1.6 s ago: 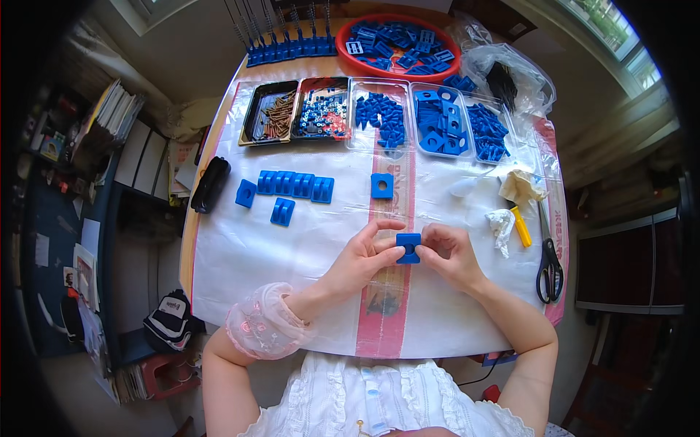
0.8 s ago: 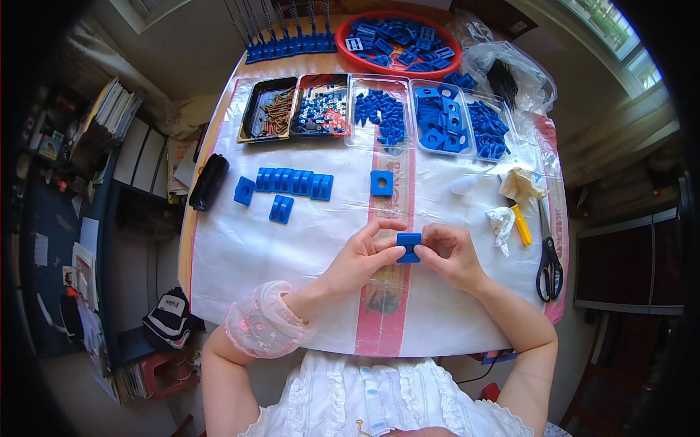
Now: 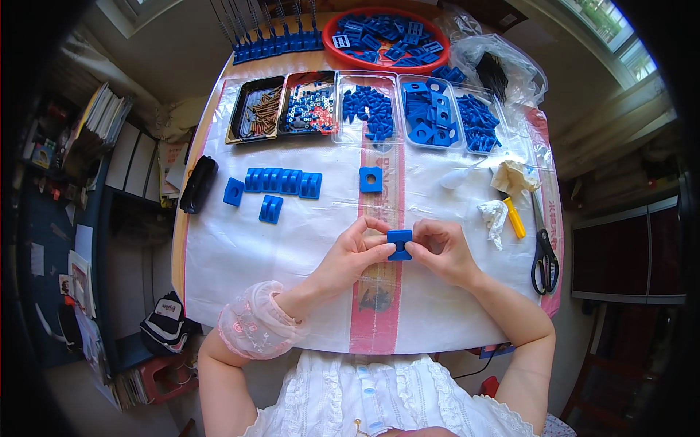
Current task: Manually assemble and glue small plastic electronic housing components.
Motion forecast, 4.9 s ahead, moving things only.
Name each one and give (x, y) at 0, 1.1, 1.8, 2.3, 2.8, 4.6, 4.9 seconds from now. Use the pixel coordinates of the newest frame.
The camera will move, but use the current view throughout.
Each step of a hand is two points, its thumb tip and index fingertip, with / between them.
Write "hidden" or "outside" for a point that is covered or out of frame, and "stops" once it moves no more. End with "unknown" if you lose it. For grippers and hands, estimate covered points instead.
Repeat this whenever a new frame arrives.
left hand: (390, 245)/(389, 233) (391, 249)/(388, 235) (391, 248)/(389, 236) (395, 249)/(398, 232) (395, 252)/(396, 241) stops

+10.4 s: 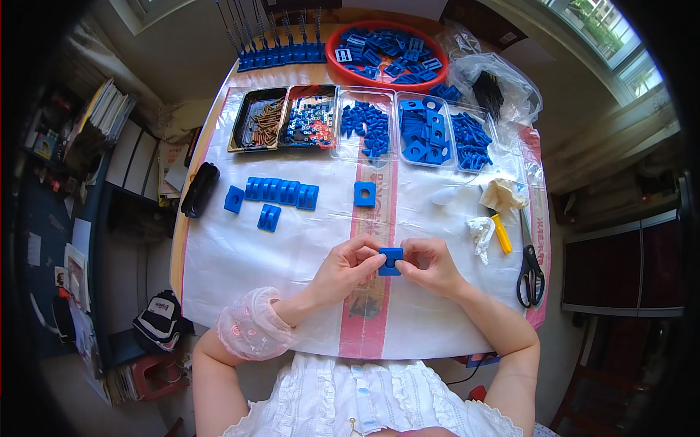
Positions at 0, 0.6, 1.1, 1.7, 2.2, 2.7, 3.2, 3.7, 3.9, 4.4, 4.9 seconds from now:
blue square plastic housing with round recess: (390, 261) (391, 262) (391, 263) (391, 261) (392, 262) (352, 263) (228, 237) (230, 227) stops
blue ridged plastic housing piece: (268, 217) (268, 217) (268, 217) (268, 217) (268, 217) (268, 217) (268, 217) (268, 217) (268, 217) (268, 217) (306, 223)
left hand: (382, 260)/(387, 256) (383, 260)/(388, 256) (383, 261)/(388, 257) (384, 261)/(388, 256) (384, 260)/(388, 255) (341, 260)/(343, 252) (226, 233)/(225, 230) (224, 222)/(224, 218) (220, 223)/(221, 221) (259, 226)/(251, 217) (307, 229)/(297, 222)
right hand: (400, 266)/(407, 268) (400, 268)/(410, 270) (400, 268)/(411, 271) (400, 268)/(410, 271) (405, 259)/(409, 267) (409, 250)/(408, 257) (406, 250)/(409, 259) (403, 252)/(402, 259) stops

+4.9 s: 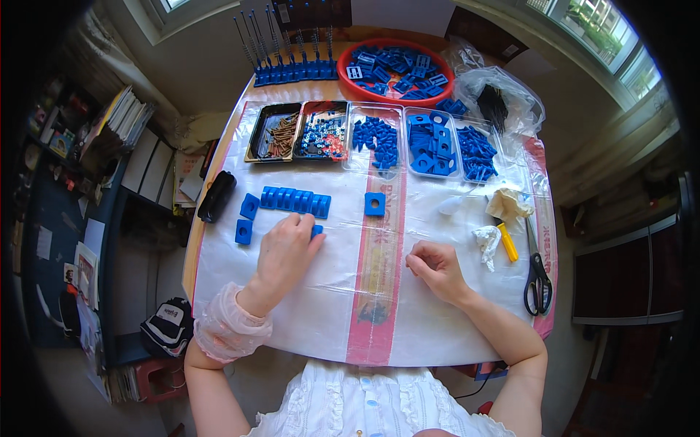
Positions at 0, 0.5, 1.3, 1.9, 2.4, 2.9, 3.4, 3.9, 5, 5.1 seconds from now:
blue square plate with round hole: (374, 203) (374, 203) (407, 247) (414, 245) (392, 238) (386, 233) (367, 222) (372, 224) (397, 245) (397, 244)
blue ridged plastic housing piece: (317, 231) (326, 229) (345, 227) stops
crumpled white tissue: (487, 244) (487, 244) (487, 244) (487, 244) (486, 241) (485, 239) (383, 325) (451, 240) hidden hidden
small white glue bottle: (451, 205) (451, 205) (451, 205) (451, 205) (451, 205) (451, 205) (451, 205) (451, 205) (460, 209) (467, 209)
left hand: (318, 237)/(309, 229) (365, 223)/(362, 195) (402, 264)/(405, 231) (401, 239)/(415, 245) (381, 232)/(405, 235) (370, 227)/(400, 227) (349, 214)/(386, 214) (355, 215)/(389, 217) (383, 238)/(411, 241) (383, 239)/(410, 241)
right hand: (408, 260)/(407, 266) (407, 258)/(407, 265) (419, 242)/(416, 248) (423, 238)/(422, 246) (485, 220)/(485, 226) (488, 243)/(491, 230) (405, 331)/(396, 325) (461, 252)/(459, 240) (451, 216)/(462, 200) (453, 213)/(463, 201)

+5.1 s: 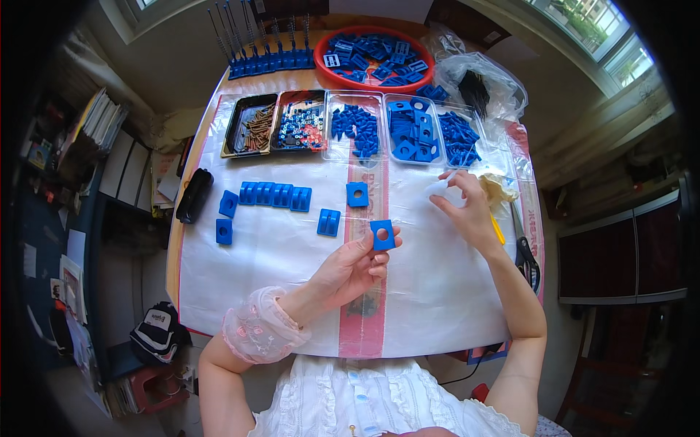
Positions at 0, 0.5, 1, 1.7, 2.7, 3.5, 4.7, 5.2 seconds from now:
small white glue bottle: (452, 196) (481, 212) (471, 220) (465, 229) (465, 231) (464, 230) hidden (468, 224)
right hand: (438, 200)/(448, 187) (485, 214)/(480, 207) (480, 215)/(475, 217) (468, 223)/(472, 228) stops

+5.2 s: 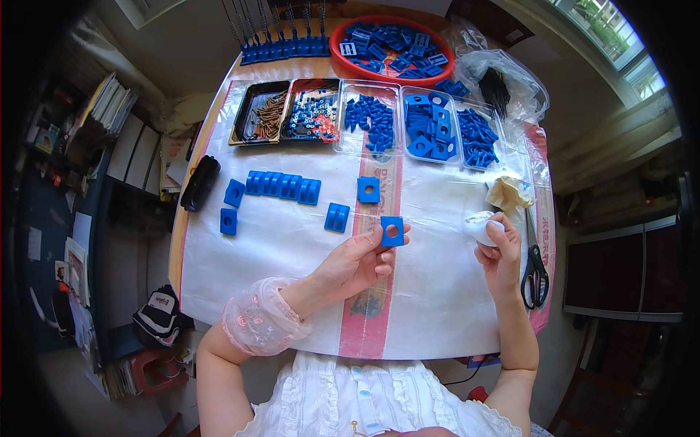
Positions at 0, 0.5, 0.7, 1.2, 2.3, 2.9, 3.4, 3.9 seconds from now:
left hand: (379, 224)/(407, 228) (378, 223)/(406, 227) (378, 223)/(406, 228) (378, 223)/(406, 228) (377, 223)/(405, 227) (369, 215)/(396, 215) (370, 215)/(399, 218) unknown

